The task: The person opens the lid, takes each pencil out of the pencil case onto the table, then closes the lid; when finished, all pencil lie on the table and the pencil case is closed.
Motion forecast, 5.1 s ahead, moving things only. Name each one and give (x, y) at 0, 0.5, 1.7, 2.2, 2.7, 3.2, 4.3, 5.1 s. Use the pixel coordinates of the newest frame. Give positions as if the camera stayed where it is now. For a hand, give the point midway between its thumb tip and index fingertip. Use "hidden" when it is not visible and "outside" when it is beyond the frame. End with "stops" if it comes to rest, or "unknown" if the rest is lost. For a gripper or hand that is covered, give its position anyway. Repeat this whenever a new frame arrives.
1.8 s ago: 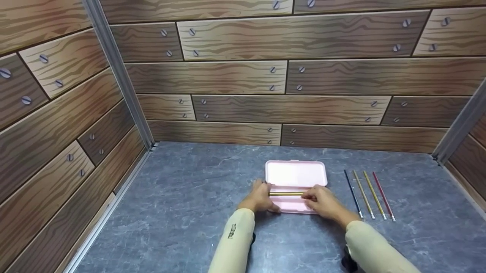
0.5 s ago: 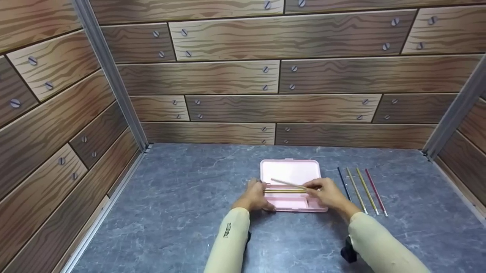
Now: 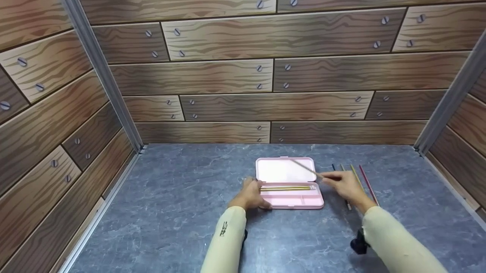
yellow pencil: (310, 170) (358, 164) (376, 179) (370, 179) (357, 181) stops
right hand: (327, 180) (369, 177) (386, 192) (384, 193) (366, 176) (307, 185) (302, 197) (301, 194)

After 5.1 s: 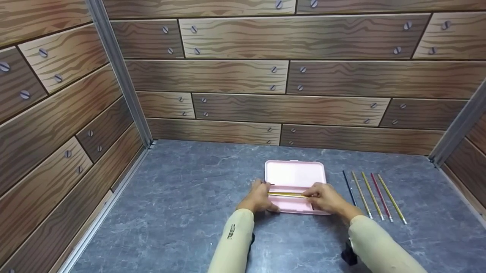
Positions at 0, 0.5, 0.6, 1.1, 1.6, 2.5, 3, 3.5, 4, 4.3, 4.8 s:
yellow pencil: (293, 196) (307, 181) (314, 177) (351, 169) (381, 173) (398, 190) (397, 193) (397, 195) (401, 199) stops
right hand: (310, 199) (328, 190) (333, 188) (362, 183) (387, 185) (406, 202) (404, 204) (407, 204) (358, 181) (317, 189) (311, 197)

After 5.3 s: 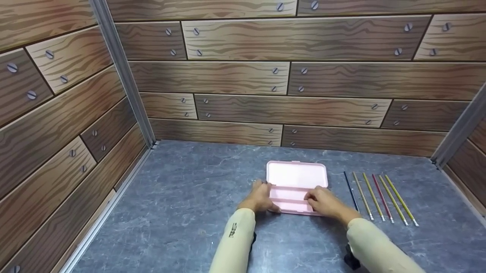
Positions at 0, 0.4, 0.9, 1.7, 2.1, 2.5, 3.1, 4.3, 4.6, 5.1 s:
yellow pencil: (293, 200) (293, 200) (294, 199) (319, 175) (353, 169) (385, 175) (416, 191) (405, 198) stops
right hand: (312, 203) (311, 203) (312, 201) (337, 187) (367, 183) (393, 189) (423, 205) (395, 187) (344, 175) (330, 169)

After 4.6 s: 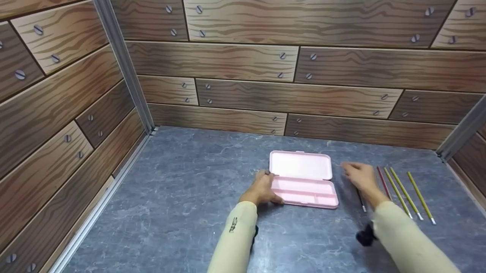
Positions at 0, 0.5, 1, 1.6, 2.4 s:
pink pencil case: (302, 180) (302, 178) (302, 180) (299, 190) (299, 189)
left hand: (286, 192) (285, 191) (281, 186) (285, 177) (284, 187)
right hand: (349, 167) (335, 160) (336, 160) (333, 180) (321, 188)

